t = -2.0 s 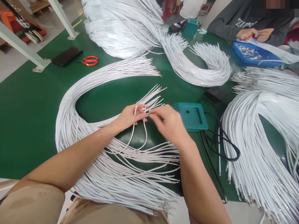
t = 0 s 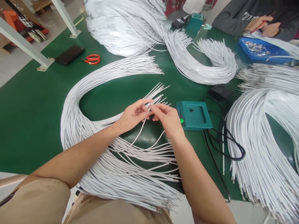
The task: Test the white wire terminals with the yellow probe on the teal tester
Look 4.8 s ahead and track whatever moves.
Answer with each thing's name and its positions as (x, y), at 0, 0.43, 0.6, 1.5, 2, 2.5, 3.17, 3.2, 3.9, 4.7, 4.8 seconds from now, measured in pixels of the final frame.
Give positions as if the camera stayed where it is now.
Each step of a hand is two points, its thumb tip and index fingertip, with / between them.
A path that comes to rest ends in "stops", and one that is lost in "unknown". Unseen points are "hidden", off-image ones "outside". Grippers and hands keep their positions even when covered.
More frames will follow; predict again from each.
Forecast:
large curved bundle of white wires: (78, 134) (78, 134) (78, 134) (78, 134) (78, 134) (78, 134) (78, 134) (78, 134) (78, 134) (77, 155) (75, 156)
left hand: (151, 114)/(152, 102) (152, 114)/(152, 106) (153, 115)/(152, 107) (152, 114)/(153, 106) (151, 114)/(154, 106) (153, 114)/(153, 105) (152, 115)/(152, 107) (152, 115)/(152, 107) (151, 114)/(148, 108) (134, 152)/(136, 139) (131, 155)/(133, 141)
right hand: (152, 106)/(151, 111) (162, 109)/(160, 109) (166, 111)/(163, 113) (158, 105)/(155, 107) (159, 109)/(156, 113) (159, 109)/(157, 110) (167, 111)/(163, 113) (167, 110)/(163, 113) (206, 109)/(205, 106) (206, 121)/(200, 118) (206, 121)/(200, 118)

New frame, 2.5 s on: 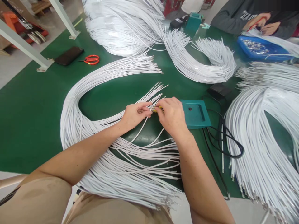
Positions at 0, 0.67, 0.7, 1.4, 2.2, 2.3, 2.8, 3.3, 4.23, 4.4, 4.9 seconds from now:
teal tester box: (194, 113) (194, 113) (194, 113) (194, 116) (193, 119) stops
large curved bundle of white wires: (78, 133) (78, 133) (78, 133) (78, 133) (76, 150) (74, 152) (79, 171) (79, 171) (75, 152) (75, 147) (73, 146)
left hand: (152, 113)/(152, 104) (151, 114)/(151, 106) (151, 114)/(152, 106) (149, 112)/(147, 107) (134, 150)/(136, 138) (130, 153)/(133, 140) (166, 177)/(167, 166) (196, 171)/(193, 163) (102, 170)/(116, 139) (88, 190)/(114, 148) (91, 185)/(116, 176)
right hand: (158, 107)/(156, 109) (166, 109)/(162, 112) (166, 109)/(162, 111) (205, 108)/(203, 104) (205, 119)/(199, 117) (205, 119)/(200, 116) (205, 119)/(199, 117) (205, 120)/(198, 118) (204, 119)/(198, 117) stops

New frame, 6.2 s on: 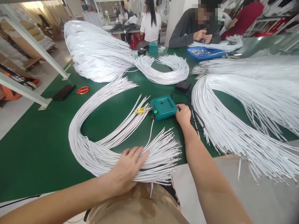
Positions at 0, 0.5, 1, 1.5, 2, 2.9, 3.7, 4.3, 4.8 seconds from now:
small bunch of white wires: (124, 129) (124, 129) (130, 130) (123, 125) (116, 118) (122, 114) (119, 108) stops
left hand: (135, 177)/(148, 153) (142, 175)/(156, 153) (129, 130)/(129, 121) (128, 129)/(129, 124) (122, 121)/(122, 120) (133, 108)/(134, 108) (135, 111)/(132, 110) (134, 109)/(131, 109) (133, 109)/(129, 108)
right hand: (177, 108)/(173, 107) (178, 110)/(174, 109) (178, 110)/(174, 110) (177, 109)/(174, 108) (176, 108)/(173, 107) (132, 100)/(132, 105) (131, 104)/(133, 107) (133, 103)/(133, 106) (134, 102)/(133, 103)

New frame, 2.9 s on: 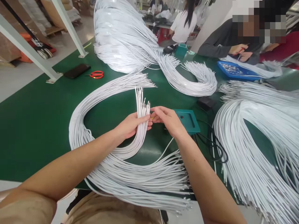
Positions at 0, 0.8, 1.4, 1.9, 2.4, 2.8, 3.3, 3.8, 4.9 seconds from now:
small bunch of white wires: (142, 126) (140, 116) (141, 115) (140, 115) (142, 116) (142, 115) (141, 114) (140, 115) (139, 119)
left hand: (151, 116)/(151, 115) (152, 119)/(148, 117) (151, 118)/(147, 115) (149, 116)/(145, 113) (151, 119)/(145, 116) (151, 119)/(145, 116) (150, 118)/(151, 109) (150, 119)/(153, 112) (148, 121)/(148, 114)
right hand: (154, 107)/(150, 111) (150, 111)/(151, 114) (153, 111)/(151, 113) (155, 110)/(152, 110) (154, 107)/(153, 116) (153, 109)/(154, 117) (151, 113)/(150, 115) (150, 111)/(150, 116) (159, 117)/(157, 117)

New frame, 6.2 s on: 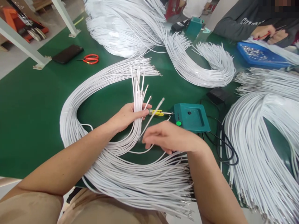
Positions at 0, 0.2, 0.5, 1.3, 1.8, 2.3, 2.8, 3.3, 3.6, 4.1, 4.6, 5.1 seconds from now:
teal tester box: (192, 118) (192, 118) (192, 118) (182, 117) (188, 110) stops
yellow probe clip: (157, 113) (157, 113) (155, 113) (160, 110) (153, 107) (153, 107) (153, 107) (153, 107) (153, 107) (152, 107) stops
small bunch of white wires: (138, 115) (139, 116) (139, 117) (149, 131) (145, 126) (137, 116) (135, 117) (137, 115) (136, 115) (135, 114) (136, 114) (138, 113)
single white wire: (149, 148) (156, 146) stops
single white wire: hidden hidden hidden (160, 131) (158, 127) (146, 134) (141, 134) (145, 133) stops
left hand: (151, 112)/(150, 108) (152, 113)/(151, 111) (152, 114)/(149, 112) (161, 135)/(157, 129) (159, 129)/(152, 125) (151, 112)/(144, 112) (148, 112)/(143, 109) (150, 111)/(143, 110) (150, 110)/(148, 101) (146, 110)/(147, 102) (146, 111)/(146, 102) (147, 113)/(147, 104)
right hand: (145, 140)/(144, 147) (165, 106)/(163, 112) (161, 124)/(159, 126) (183, 129)/(176, 104) (173, 123)/(166, 102) (148, 104)/(148, 107) (151, 98)/(150, 106) (152, 97)/(156, 112) (153, 98)/(149, 105) (151, 106)/(149, 108) (160, 107)/(156, 107) (162, 106)/(157, 109)

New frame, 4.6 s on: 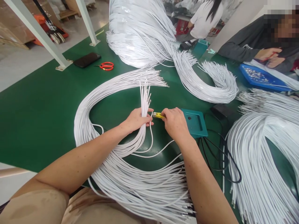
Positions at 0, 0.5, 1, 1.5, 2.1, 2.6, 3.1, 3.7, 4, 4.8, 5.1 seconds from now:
small bunch of white wires: (143, 120) (145, 120) (141, 118) (144, 118) (146, 121) (148, 124) (147, 123) (146, 122) (146, 122) (144, 120) (144, 120)
single white wire: (152, 139) (152, 140) (151, 140) (141, 158) (166, 152) stops
single white wire: hidden hidden hidden (150, 113) (151, 133) (155, 138) (153, 136) (152, 136) (153, 136) (150, 137) (150, 137)
left hand: (153, 119)/(153, 111) (154, 120)/(153, 112) (153, 117)/(152, 109) (156, 117)/(156, 113) (160, 119)/(153, 118) (162, 122)/(156, 120) (160, 120)/(154, 117) (160, 119)/(157, 110) (159, 119)/(160, 108) (153, 120)/(153, 111) (153, 121)/(153, 112)
right hand: (166, 116)/(162, 116) (168, 116)/(163, 118) (172, 111)/(172, 105) (144, 161)/(146, 165) (164, 109)/(163, 113) (168, 104)/(161, 115) (168, 105)/(163, 115) (164, 109)/(159, 111) (162, 112)/(159, 117) (167, 116)/(163, 116) (167, 114)/(168, 113)

